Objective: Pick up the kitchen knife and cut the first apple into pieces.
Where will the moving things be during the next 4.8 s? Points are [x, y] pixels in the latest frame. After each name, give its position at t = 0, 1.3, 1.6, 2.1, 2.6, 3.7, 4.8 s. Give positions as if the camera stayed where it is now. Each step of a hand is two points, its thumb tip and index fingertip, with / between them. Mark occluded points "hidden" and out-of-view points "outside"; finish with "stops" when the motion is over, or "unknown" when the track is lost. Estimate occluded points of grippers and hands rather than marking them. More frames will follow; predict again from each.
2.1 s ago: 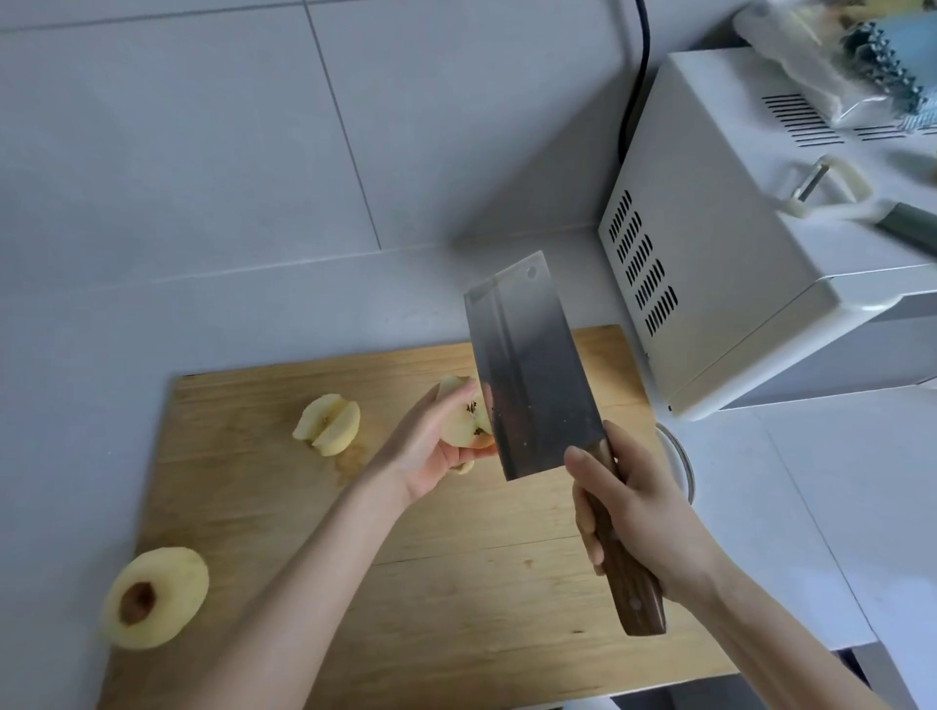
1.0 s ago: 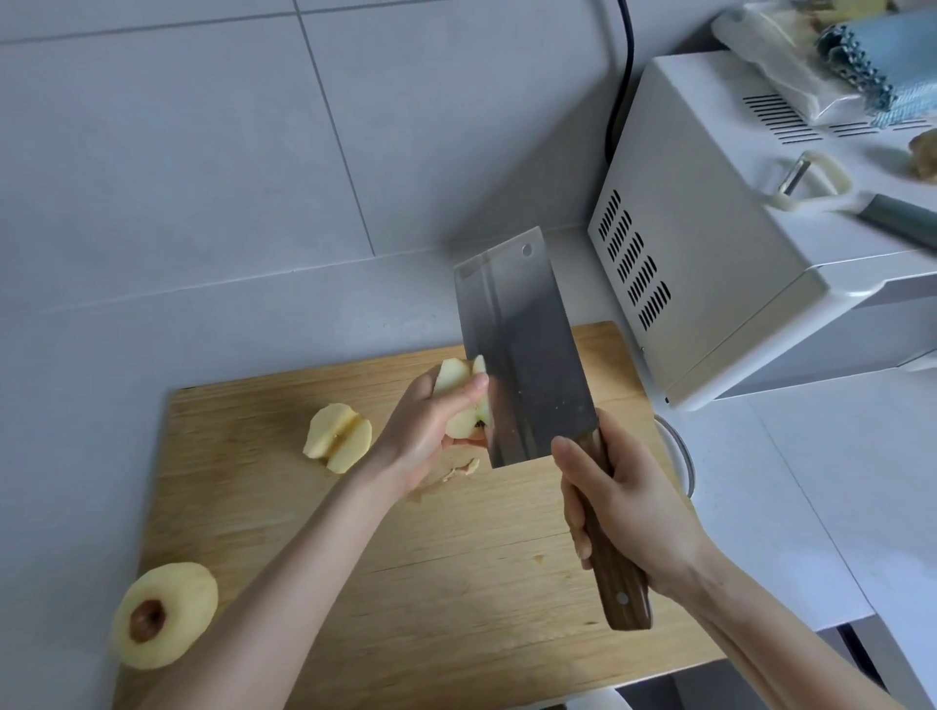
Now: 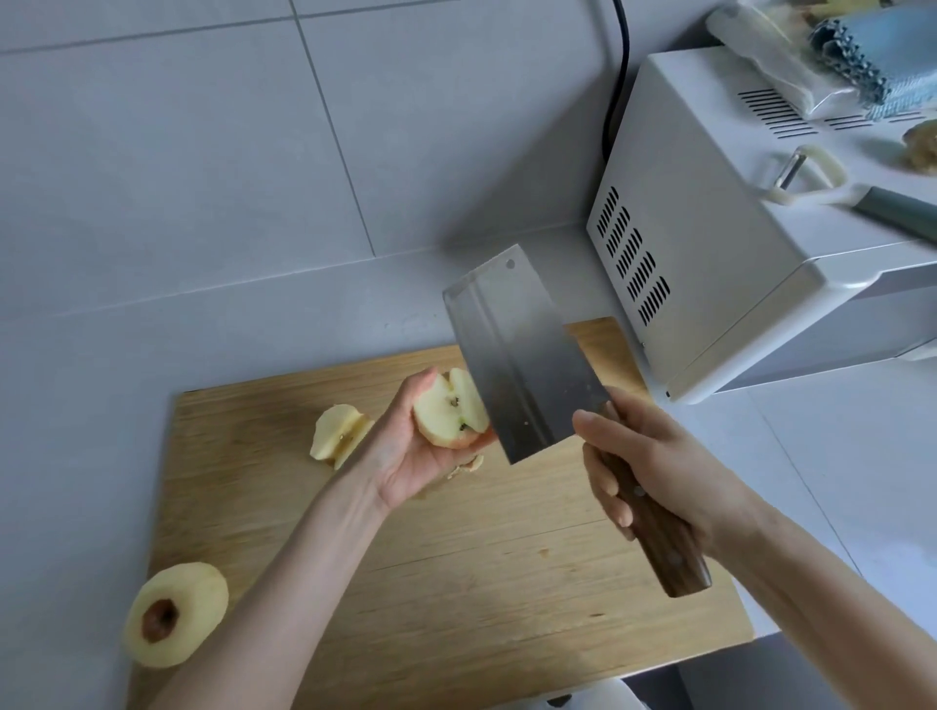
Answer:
cleaver with wooden handle: [542, 384] [453, 413] [443, 411] [441, 409] [481, 391] [563, 402] [549, 393]
peeled apple half: [451, 408] [452, 398] [453, 402] [467, 410] [473, 428] [470, 406] [473, 410]
left hand: [451, 373]/[482, 382] [461, 412]/[474, 374] [468, 429]/[476, 366] [465, 414]/[492, 375] [488, 423]/[505, 402] [496, 374]/[501, 381] [504, 390]/[514, 390]
right hand: [570, 415]/[597, 438] [518, 503]/[531, 498] [512, 509]/[522, 501] [513, 504]/[523, 499] [527, 492]/[563, 511] [580, 454]/[597, 475] [563, 435]/[580, 460]

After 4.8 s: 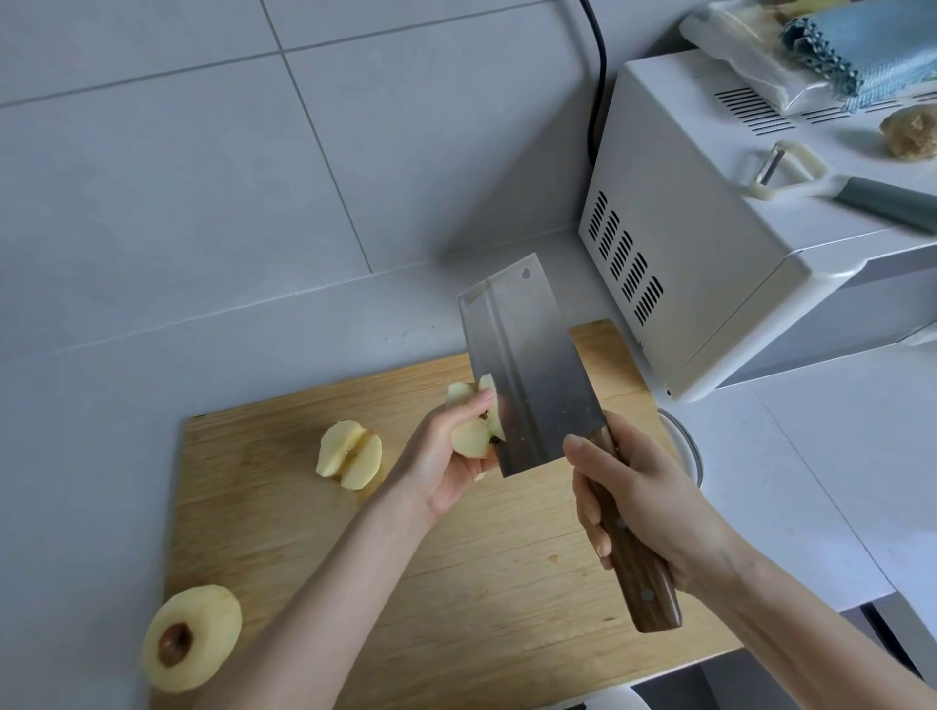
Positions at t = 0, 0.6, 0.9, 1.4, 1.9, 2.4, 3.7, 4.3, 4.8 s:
cleaver with wooden handle: [545, 398] [535, 383] [538, 384] [541, 386] [553, 423] [568, 443] [593, 453] [559, 515] [511, 599]
peeled apple half: [473, 419] [464, 415] [465, 412] [464, 411] [461, 452] [421, 439] [436, 402] stops
apple core scraps: hidden hidden hidden hidden [487, 449] [486, 444] [486, 444] [469, 469] [429, 540]
left hand: [501, 397]/[512, 397] [490, 387]/[493, 390] [493, 389]/[500, 392] [490, 385]/[504, 386] [499, 439]/[489, 427] [428, 419]/[432, 419] [422, 363]/[416, 365] [483, 486]/[456, 447] [427, 557]/[416, 529]
right hand: [561, 439]/[579, 463] [548, 444]/[555, 458] [554, 435]/[561, 449] [560, 429]/[585, 455] [573, 463]/[606, 488] [588, 482]/[607, 496] [616, 495]/[625, 505] [594, 546]/[591, 553] [563, 638]/[561, 648]

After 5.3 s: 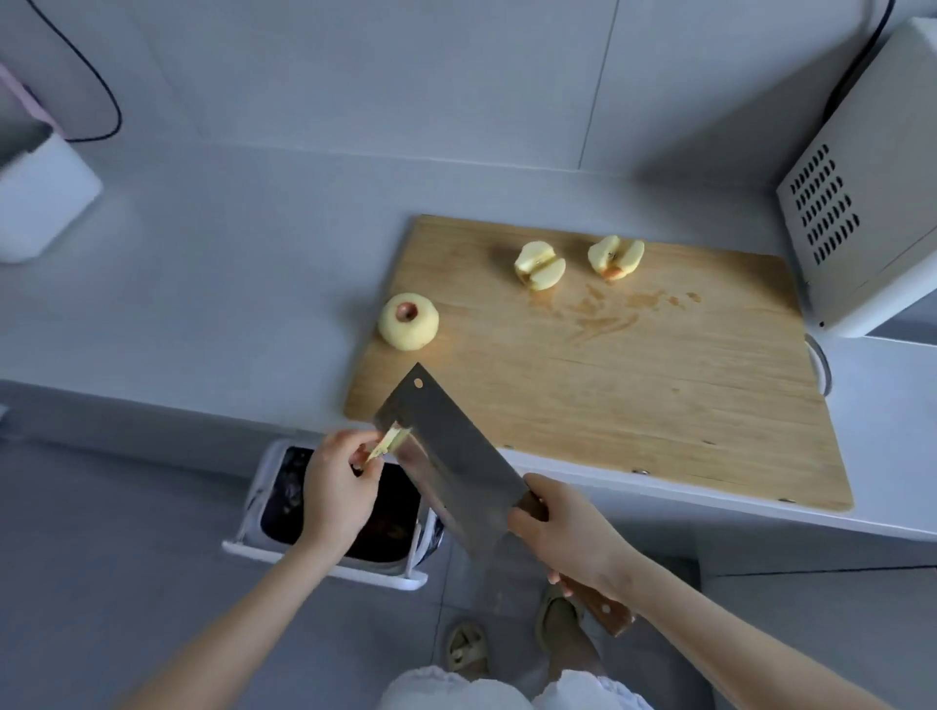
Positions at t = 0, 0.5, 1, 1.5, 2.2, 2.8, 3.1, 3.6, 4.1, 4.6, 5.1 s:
cleaver with wooden handle: [468, 473] [470, 446] [681, 314] [729, 292] [731, 289] [697, 288] [693, 284] [667, 287] [677, 282] [680, 280] [662, 289]
peeled apple half: [615, 258] [615, 258] [615, 258] [610, 267] [645, 322] [646, 328] stops
left hand: [374, 460]/[378, 438] [386, 416]/[393, 420] [574, 288]/[570, 290] [628, 257]/[606, 242] [643, 343]/[655, 301] [642, 338]/[653, 311] [650, 329]/[657, 322] [640, 337]/[655, 324] [650, 325]/[657, 321] stops
right hand: [511, 507]/[521, 521] [523, 487]/[540, 497] [714, 370]/[726, 385] [764, 336]/[777, 343] [763, 340]/[773, 349] [742, 331]/[751, 344] [738, 328]/[748, 341] [710, 331]/[719, 337] [721, 347]/[742, 329] [722, 335]/[740, 333] [706, 335]/[711, 339]

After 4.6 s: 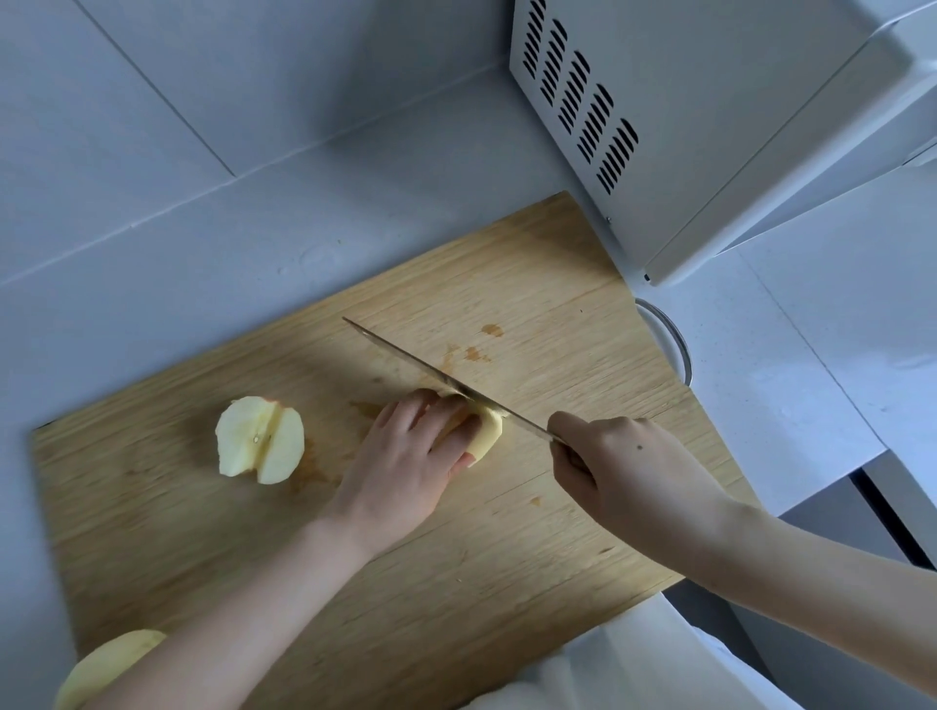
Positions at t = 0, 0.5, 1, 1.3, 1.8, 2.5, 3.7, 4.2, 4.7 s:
cleaver with wooden handle: [463, 388] [449, 391] [469, 397] [452, 393] [466, 400] [466, 401] [485, 367] [482, 377] [471, 365]
peeled apple half: [468, 429] [471, 429] [472, 430] [472, 433] [470, 433] [470, 431] [481, 406] stops
left hand: [464, 444]/[470, 415] [461, 449]/[471, 422] [466, 447]/[474, 414] [461, 451]/[471, 422] [466, 449]/[474, 416] [464, 448]/[472, 417] [455, 435]/[479, 399] stops
right hand: [557, 446]/[579, 461] [537, 434]/[547, 449] [559, 447]/[584, 469] [536, 431]/[545, 446] [559, 446]/[584, 468] [559, 446]/[590, 472] [570, 413]/[591, 440] [575, 419]/[598, 446] [550, 405]/[571, 427]

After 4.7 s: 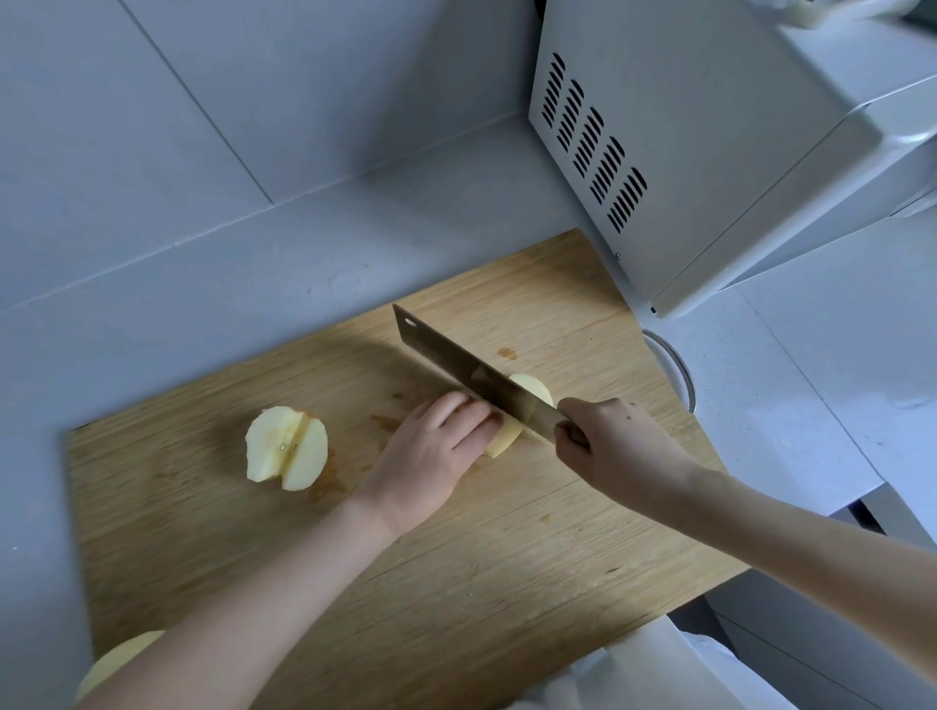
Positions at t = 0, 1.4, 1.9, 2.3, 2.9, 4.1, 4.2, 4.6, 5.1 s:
cleaver with wooden handle: [489, 384] [496, 399] [492, 388] [488, 397] [484, 393] [478, 397] [477, 397] [478, 391] [470, 397]
right hand: [562, 424]/[582, 445] [578, 438]/[610, 466] [566, 436]/[591, 460] [568, 436]/[595, 467] [567, 442]/[597, 470] [563, 436]/[594, 464] [560, 436]/[590, 464] [561, 434]/[587, 461] [549, 432]/[575, 459]

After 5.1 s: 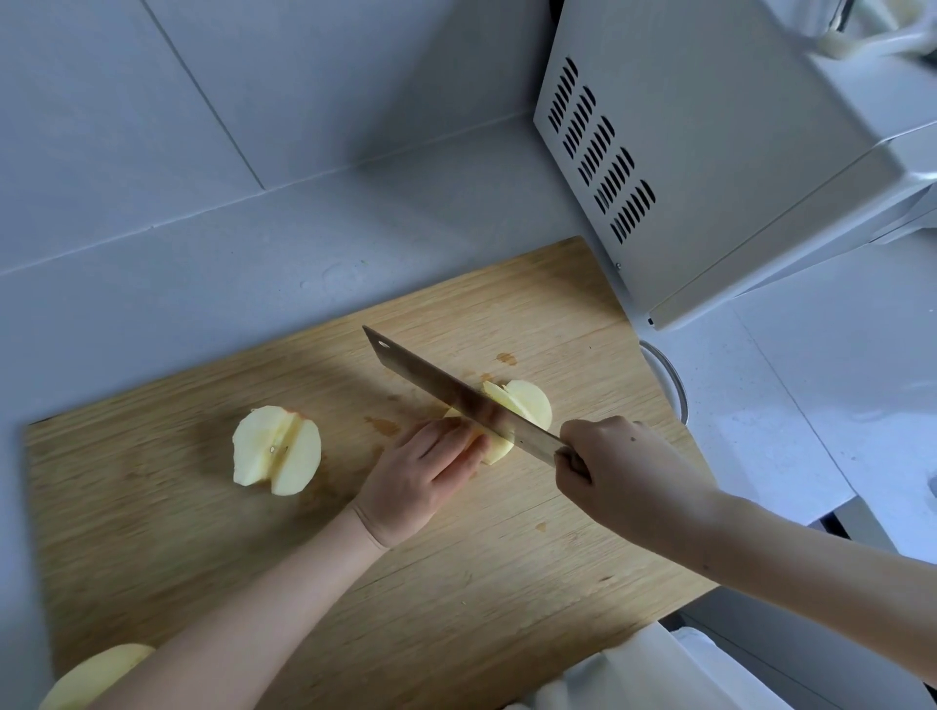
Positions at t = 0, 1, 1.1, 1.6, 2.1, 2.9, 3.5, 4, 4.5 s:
cleaver with wooden handle: [474, 404] [473, 408] [466, 407] [455, 401] [468, 408] [469, 407] [459, 406] [463, 414] [467, 413]
left hand: [474, 449]/[486, 430] [474, 447]/[483, 433] [472, 445]/[484, 431] [475, 442]/[460, 441] [474, 441]/[463, 442] stops
right hand: [555, 442]/[581, 471] [555, 448]/[578, 474] [545, 441]/[568, 466] [530, 444]/[553, 470] [550, 455]/[572, 481] [556, 457]/[586, 487] [535, 446]/[561, 472] [543, 455]/[569, 484] [551, 466]/[578, 496]

